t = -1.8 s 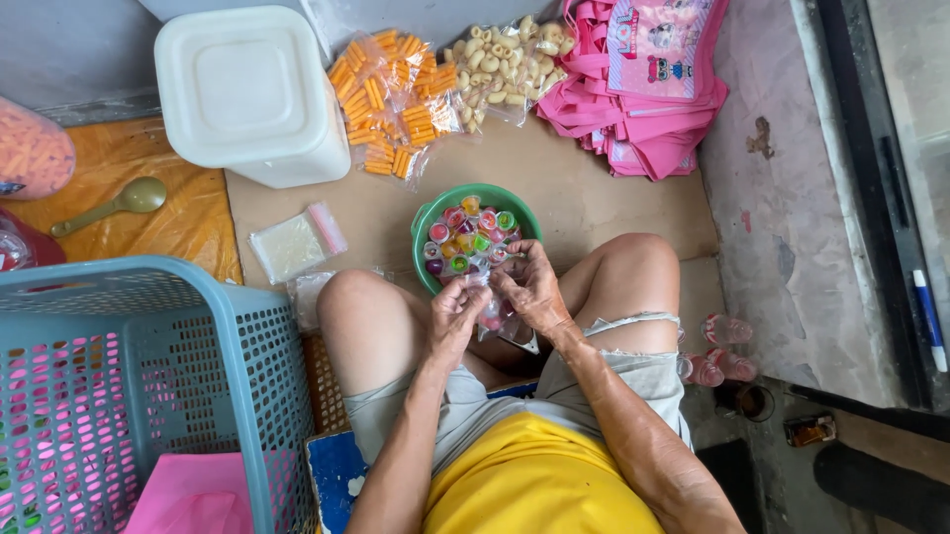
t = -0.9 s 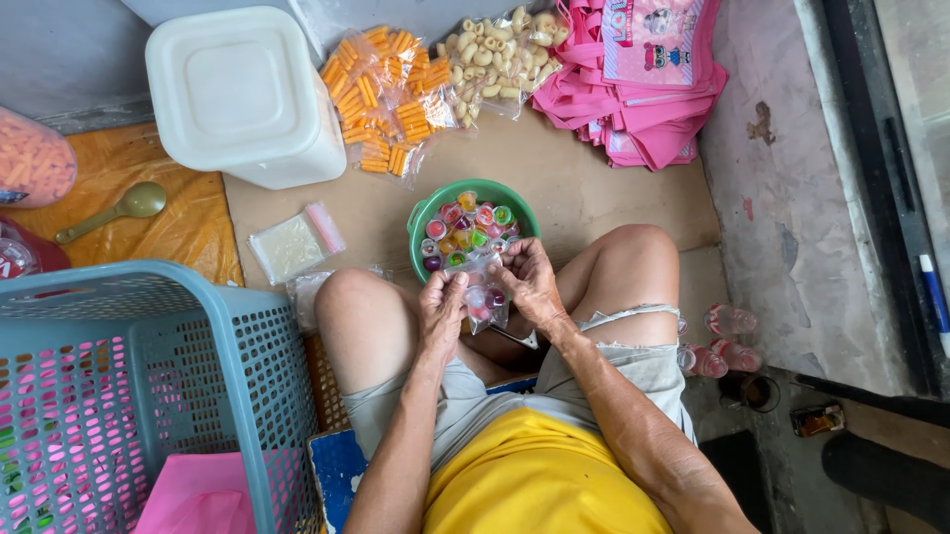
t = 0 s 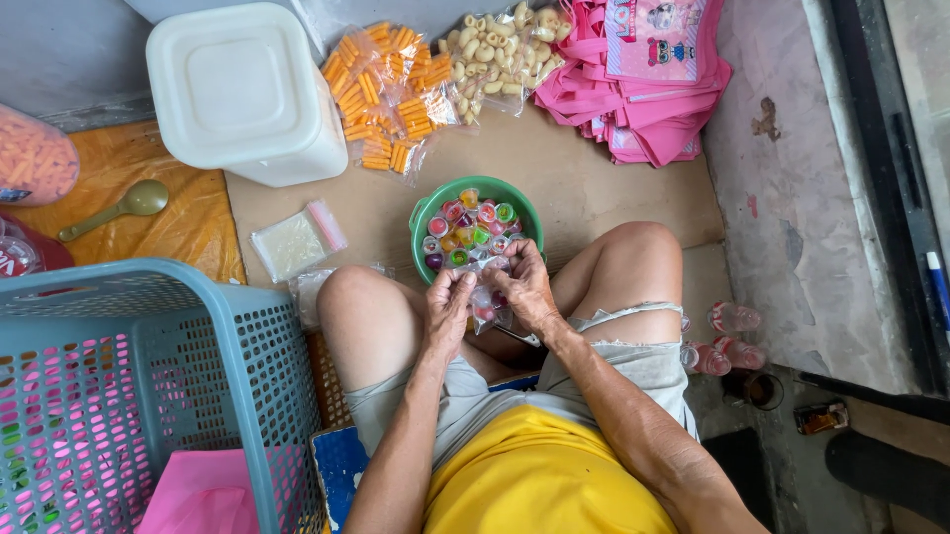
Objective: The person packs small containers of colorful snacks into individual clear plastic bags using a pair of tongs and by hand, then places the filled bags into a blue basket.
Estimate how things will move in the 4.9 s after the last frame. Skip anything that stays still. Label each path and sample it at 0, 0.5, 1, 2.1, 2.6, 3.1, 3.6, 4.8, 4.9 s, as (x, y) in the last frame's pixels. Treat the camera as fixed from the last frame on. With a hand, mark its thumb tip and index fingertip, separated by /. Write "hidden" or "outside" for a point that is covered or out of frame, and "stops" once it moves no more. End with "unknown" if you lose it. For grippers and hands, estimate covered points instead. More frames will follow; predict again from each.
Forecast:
clear plastic bag of jelly cups: (487, 297) (489, 296) (482, 286) (480, 300) (487, 296) (692, 163) stops
left hand: (473, 270)/(476, 280) (471, 268)/(471, 271) (474, 280)/(452, 269) (462, 295)/(442, 293) (469, 282)/(456, 269) (593, 391)/(621, 410) unknown
right hand: (485, 272)/(504, 253) (494, 266)/(514, 251) (490, 269)/(506, 256) (486, 282)/(498, 263) (498, 287)/(497, 287) (716, 210)/(719, 220) (635, 240)/(662, 227) (623, 242)/(652, 223) (607, 249)/(641, 219)

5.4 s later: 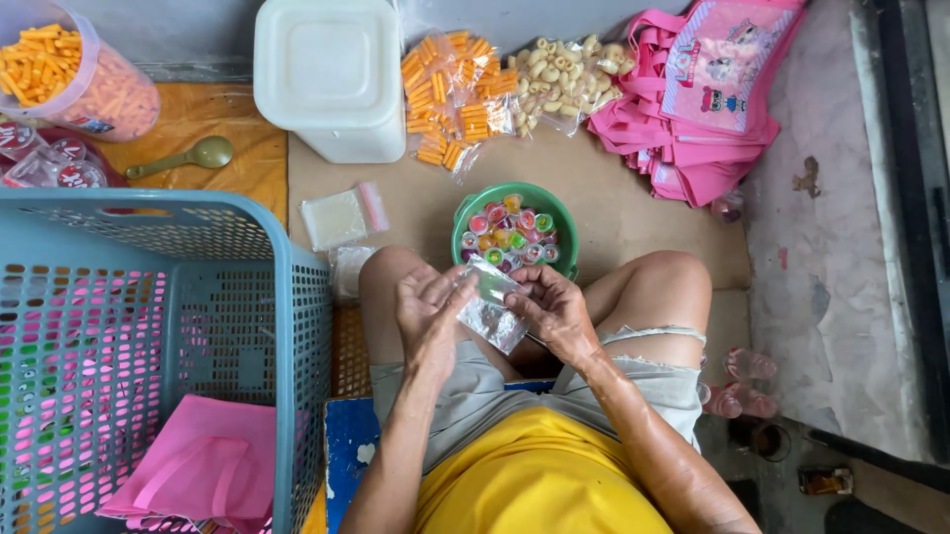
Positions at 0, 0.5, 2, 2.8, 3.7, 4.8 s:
clear plastic bag: (491, 303) (466, 261) (472, 267) (435, 246) (445, 245) (446, 238)
purple jelly cup: hidden hidden (491, 264) (459, 236) (466, 240) (456, 234)
green jelly cup: hidden hidden hidden hidden (504, 243) (446, 250)
left hand: (479, 289)/(437, 267) (478, 266)/(469, 267) (495, 266)/(474, 257) (455, 240)/(457, 237) (470, 240)/(463, 233) (471, 242)/(451, 230)
right hand: (506, 300)/(510, 278) (545, 254)/(548, 247) (507, 274)/(504, 270) (485, 265)/(482, 250) (501, 254)/(511, 237) (513, 240)/(514, 230)

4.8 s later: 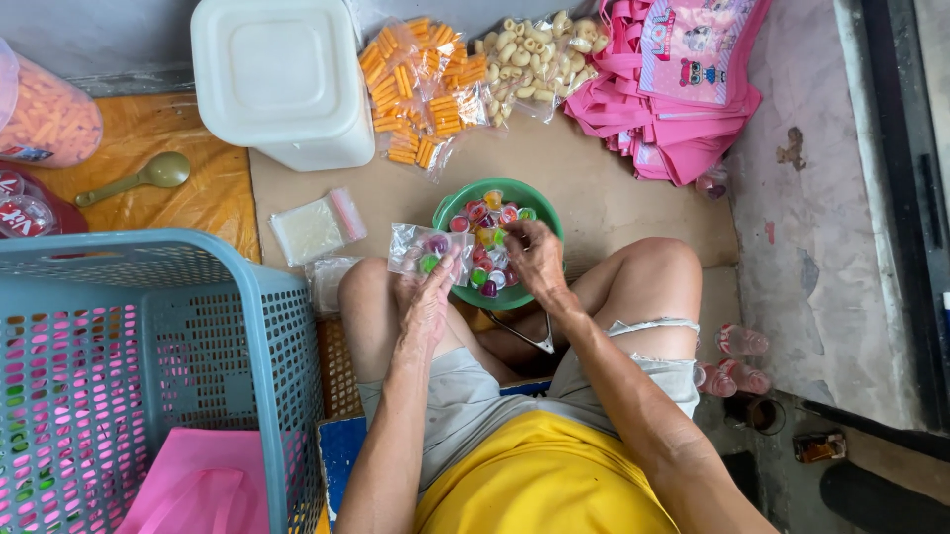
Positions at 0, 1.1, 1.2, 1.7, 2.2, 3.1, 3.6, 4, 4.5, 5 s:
clear plastic bag: (427, 252) (430, 253) (432, 253) (438, 261) (441, 263) (434, 262) (480, 282) (488, 289) stops
purple jelly cup: (438, 246) (441, 246) (441, 244) (445, 252) (446, 257) (426, 251) (465, 291) (481, 311) stops
green jelly cup: (429, 264) (438, 268) (440, 267) (442, 272) (441, 275) (427, 271) (487, 300) (501, 302) stops
left hand: (454, 254)/(432, 242) (434, 250)/(433, 235) (434, 252)/(432, 235) (436, 259)/(437, 245) (442, 259)/(440, 245) (445, 263)/(443, 250) (437, 275)/(461, 252) (489, 274)/(483, 271) (489, 272)/(484, 279) (487, 274)/(484, 283)
right hand: (499, 244)/(499, 232) (468, 268)/(471, 258) (468, 271)/(473, 260) (474, 278)/(470, 258) (475, 277)/(467, 255) (464, 273)/(458, 272) (497, 268)/(511, 256) (513, 270)/(527, 255) stops

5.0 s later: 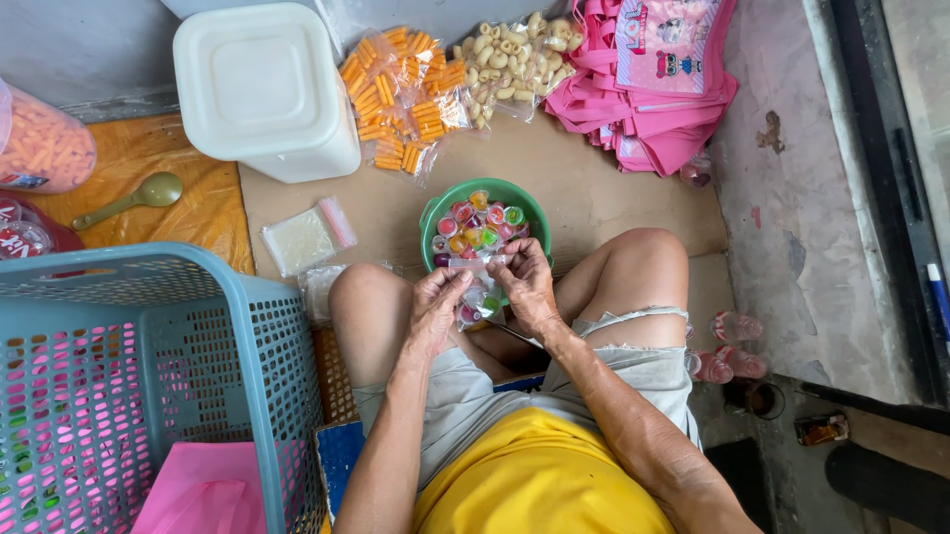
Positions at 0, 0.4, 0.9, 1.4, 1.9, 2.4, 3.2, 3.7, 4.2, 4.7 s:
clear plastic bag: (477, 291) (478, 292) (484, 295) (487, 285) (491, 281) (630, 209) (667, 189) stops
clear plastic bag: hidden hidden hidden hidden hidden hidden hidden (316, 287) (414, 294) (500, 304)
purple jelly cup: (468, 313) (471, 315) hidden hidden hidden (603, 219) (663, 180) stops
green jelly cup: (490, 304) (492, 309) (487, 307) (526, 286) (570, 261) (623, 232) (662, 195) stops
left hand: (470, 270)/(468, 279) (475, 275)/(473, 276) (476, 283)/(475, 282) (472, 281)/(474, 280) (470, 282)/(468, 282) (447, 277)/(446, 273) (333, 303)/(317, 295) (322, 301)/(316, 296) (387, 314)/(389, 300) (488, 298)/(475, 298)
right hand: (490, 263)/(506, 250) (485, 268)/(501, 251) (482, 280)/(499, 260) (503, 270)/(520, 254) (513, 265)/(527, 257) (682, 199)/(701, 198) (704, 211)/(715, 214) (683, 215)/(699, 213) (466, 283)/(464, 254) (501, 298)/(506, 292)

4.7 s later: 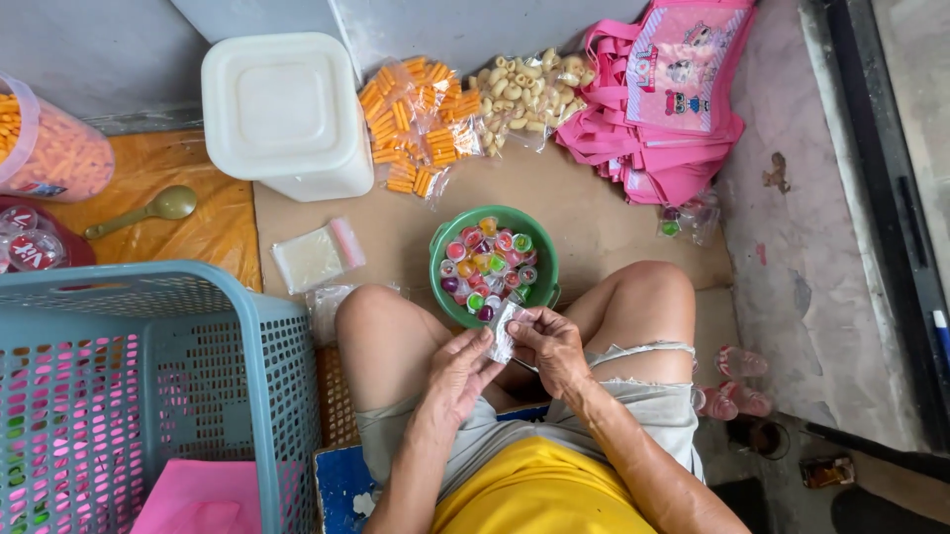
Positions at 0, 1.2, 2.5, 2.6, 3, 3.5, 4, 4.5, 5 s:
clear plastic bag: (505, 329) (427, 263) (431, 273) (428, 270) (426, 261) (431, 273) (436, 276) (429, 274) (437, 270)
purple jelly cup: (450, 283) hidden (459, 267) (459, 263) (456, 257) (458, 267) stops
green jelly cup: hidden hidden hidden hidden hidden (473, 285) (468, 295) (458, 287) (453, 288)
left hand: (494, 324)/(479, 322) (438, 257)/(431, 266) (460, 272)/(445, 256) (455, 267)/(440, 250) (450, 263)/(436, 247) (460, 271)/(446, 255) (465, 279)/(448, 260) (457, 268)/(445, 263) (459, 268)/(440, 251)
right hand: (506, 324)/(512, 318) (452, 294)/(455, 278) (477, 266)/(472, 258) (490, 253)/(487, 244) (484, 273)/(486, 259) (466, 281)/(470, 269) (464, 287)/(463, 281) (466, 286)/(462, 281) (474, 290)/(465, 281)

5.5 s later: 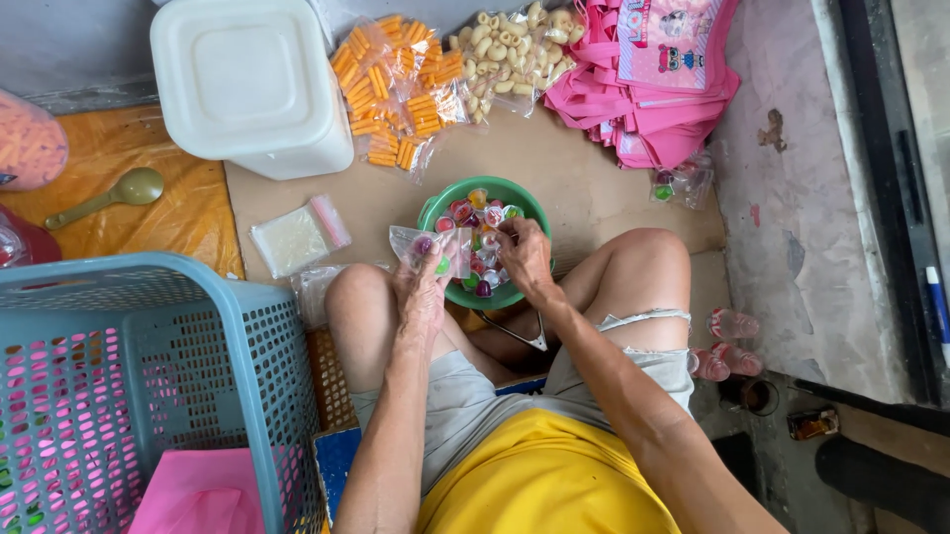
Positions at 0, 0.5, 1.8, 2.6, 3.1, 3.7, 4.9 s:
clear plastic bag: (429, 251) (433, 250) (443, 263) (490, 292) (489, 294) (491, 297) (498, 303)
purple jelly cup: (423, 245) (427, 244) (437, 258) (487, 311) (485, 312) (487, 315) hidden
green jelly cup: (441, 266) (441, 266) (458, 281) (503, 299) (502, 299) (505, 302) (511, 309)
pink jelly cup: hidden (506, 238) (464, 259) (485, 294) (484, 294) (486, 297) (492, 310)
left hand: (444, 240)/(432, 233) (445, 237)/(432, 234) (461, 260)/(444, 242) (484, 276)/(484, 282) (484, 273)/(485, 281) (488, 278)/(488, 285) (497, 284)/(494, 285)
right hand: (495, 237)/(496, 231) (498, 238)/(506, 232) (476, 268)/(474, 260) (514, 271)/(523, 259) (512, 271)/(525, 258) (501, 275)/(517, 257) (505, 282)/(519, 263)

